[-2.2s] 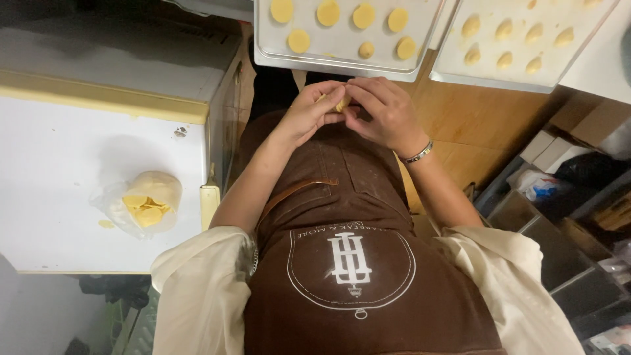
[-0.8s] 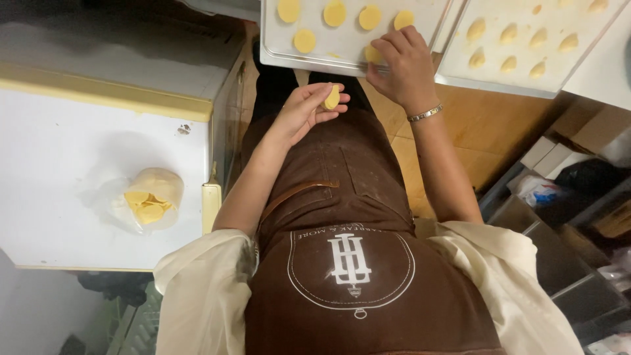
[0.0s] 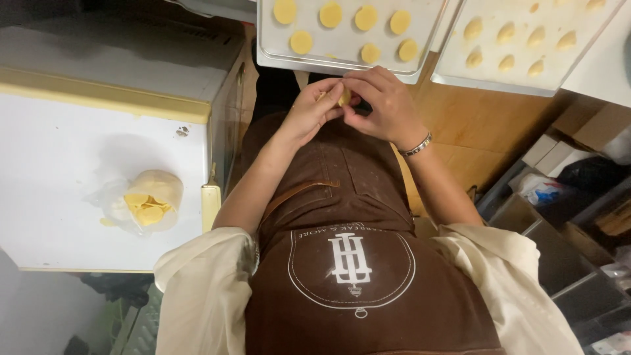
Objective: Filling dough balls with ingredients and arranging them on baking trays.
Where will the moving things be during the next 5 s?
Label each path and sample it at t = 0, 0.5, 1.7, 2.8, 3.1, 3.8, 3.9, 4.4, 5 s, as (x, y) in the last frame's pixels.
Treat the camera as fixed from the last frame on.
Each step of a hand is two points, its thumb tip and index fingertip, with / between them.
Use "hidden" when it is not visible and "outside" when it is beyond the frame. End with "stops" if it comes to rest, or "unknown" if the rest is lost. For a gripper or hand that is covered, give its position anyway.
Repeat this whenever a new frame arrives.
yellow dough disc: (341, 99) (326, 98) (322, 99) (325, 99) (326, 99) (327, 98) (327, 99) (325, 98) (297, 112)
yellow dough disc: hidden (346, 101) (348, 93) (345, 98) (345, 100) (346, 100) (346, 101) (345, 97) (320, 111)
left hand: (338, 85)/(353, 85) (344, 88)/(359, 87) (345, 98)/(350, 78) (343, 104)/(348, 86) (342, 105)/(348, 88) (344, 105)/(349, 88) (344, 105)/(349, 88) (343, 103)/(349, 83) (313, 117)/(325, 95)
right hand: (346, 106)/(346, 84) (350, 106)/(350, 85) (350, 104)/(348, 82) (349, 109)/(345, 93) (349, 110)/(342, 91) (350, 109)/(344, 92) (350, 109)/(345, 93) (349, 111)/(348, 94) (319, 127)/(310, 101)

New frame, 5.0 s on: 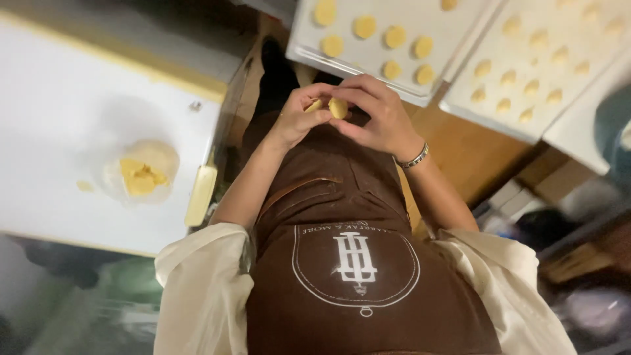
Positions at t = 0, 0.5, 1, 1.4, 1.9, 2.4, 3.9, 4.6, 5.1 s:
yellow dough disc: (314, 106) (173, 157) (166, 170) (170, 172) (180, 167) hidden hidden hidden (221, 76)
yellow dough disc: (337, 107) (155, 161) (151, 168) (142, 172) (149, 169) (157, 160) (149, 163) (143, 150) (232, 57)
torn yellow dough piece: hidden hidden hidden (174, 156) (180, 152) (163, 146) (169, 136) (221, 18) hidden
left hand: (329, 112)/(341, 94) (190, 149)/(183, 129) (169, 164)/(165, 141) (181, 159)/(171, 141) (192, 156)/(183, 139) (180, 154)/(176, 140) (171, 155)/(164, 143) (157, 149)/(155, 141) (235, 58)/(234, 49)
right hand: (335, 122)/(334, 95) (175, 157)/(155, 149) (155, 146)/(142, 146) (169, 156)/(154, 150) (174, 157)/(158, 149) (168, 154)/(155, 144) (170, 131)/(161, 130) (225, 7)/outside unknown

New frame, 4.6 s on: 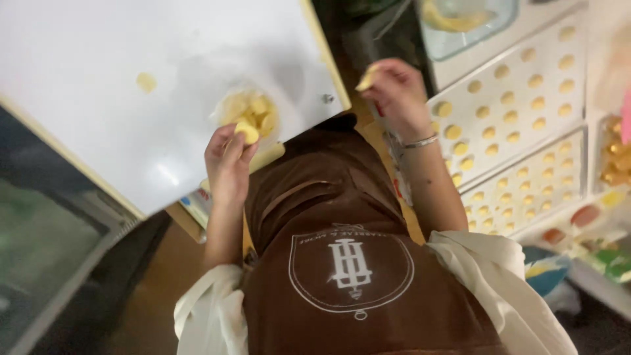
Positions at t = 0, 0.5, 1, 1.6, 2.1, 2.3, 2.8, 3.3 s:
yellow dough disc: hidden (339, 113) (410, 85) (392, 96) (395, 112) (397, 119) (406, 114) (424, 118)
yellow dough disc: (246, 132) (450, 101) (586, 32) (587, 56) (621, 90) (610, 65) (602, 54) (602, 54)
left hand: (239, 135)/(239, 127) (357, 108)/(357, 101) (423, 65)/(430, 64) (414, 95)/(415, 87) (421, 113)/(424, 112) (403, 98)/(415, 107) (401, 82)/(424, 99) (417, 90)/(442, 104)

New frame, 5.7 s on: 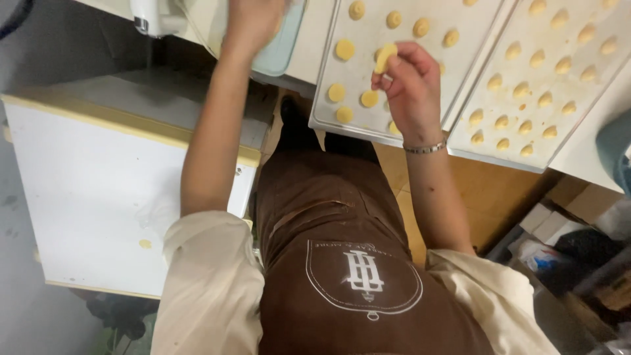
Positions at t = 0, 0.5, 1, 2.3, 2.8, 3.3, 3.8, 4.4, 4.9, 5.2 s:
yellow dough disc: (385, 57) (385, 73) (396, 63) (368, 76) (371, 98) (374, 97) (381, 75) (370, 49) (370, 51) (369, 18)
right hand: (394, 59)/(388, 56) (397, 74)/(388, 68) (401, 66)/(395, 62) (372, 81)/(372, 74) (371, 105)/(376, 101) (374, 105)/(376, 101) (383, 78)/(383, 77) (374, 50)/(377, 54) (374, 53)/(377, 56) (382, 50)/(385, 55)

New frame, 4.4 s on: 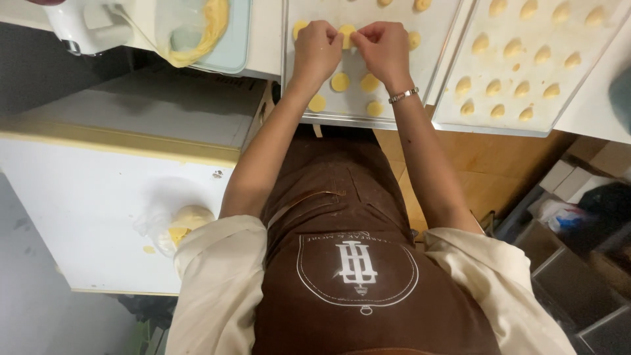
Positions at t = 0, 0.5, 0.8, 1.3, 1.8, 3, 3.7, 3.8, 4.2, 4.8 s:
yellow dough disc: (347, 36) (348, 38) (263, 37) stops
yellow dough disc: hidden hidden hidden hidden hidden (70, 291) (223, 130) (300, 71) (379, 20) (362, 20)
stack of yellow dough discs: hidden hidden hidden hidden hidden hidden (198, 184) (222, 182) (264, 162) (275, 147)
left hand: (341, 34)/(335, 38) (342, 35)/(336, 41) (330, 44)/(322, 56) (196, 200)/(190, 186) (158, 235)/(150, 240) (155, 238)/(134, 238) (197, 187)/(196, 171) (220, 179)/(219, 164) (263, 162)/(271, 145) (257, 139)/(281, 120)
right hand: (356, 34)/(360, 37) (356, 38)/(361, 40) (363, 33)/(368, 38) (257, 122)/(258, 118) (155, 228)/(151, 221) (149, 218)/(153, 216) (300, 92)/(299, 92) (356, 51)/(354, 52) (411, 16)/(416, 20) (392, 16)/(396, 11)

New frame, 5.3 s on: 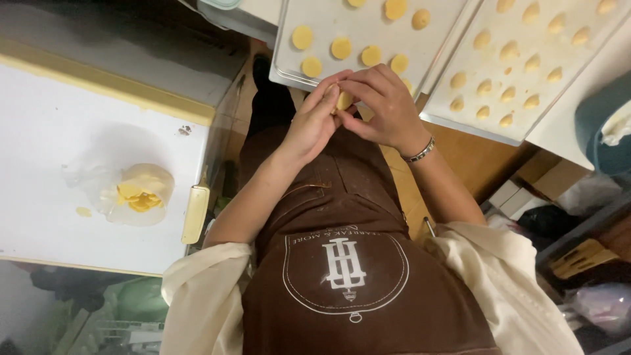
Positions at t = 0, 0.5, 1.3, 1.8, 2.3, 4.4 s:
stack of yellow dough discs: (342, 100) (332, 102) (334, 93) (338, 96) (335, 93) (320, 92)
yellow dough disc: (346, 99) (403, 26) (398, 35) stops
yellow dough disc: hidden hidden (350, 94) (381, 54) (411, 14) (411, 14)
left hand: (329, 86)/(348, 73) (326, 96)/(338, 83) (335, 82)/(348, 74) (329, 86)/(348, 78) (328, 84)/(345, 74) (321, 84)/(334, 73)
right hand: (343, 110)/(342, 85) (403, 41)/(409, 19) (350, 109)/(344, 79) (418, 19)/(434, 0) unknown

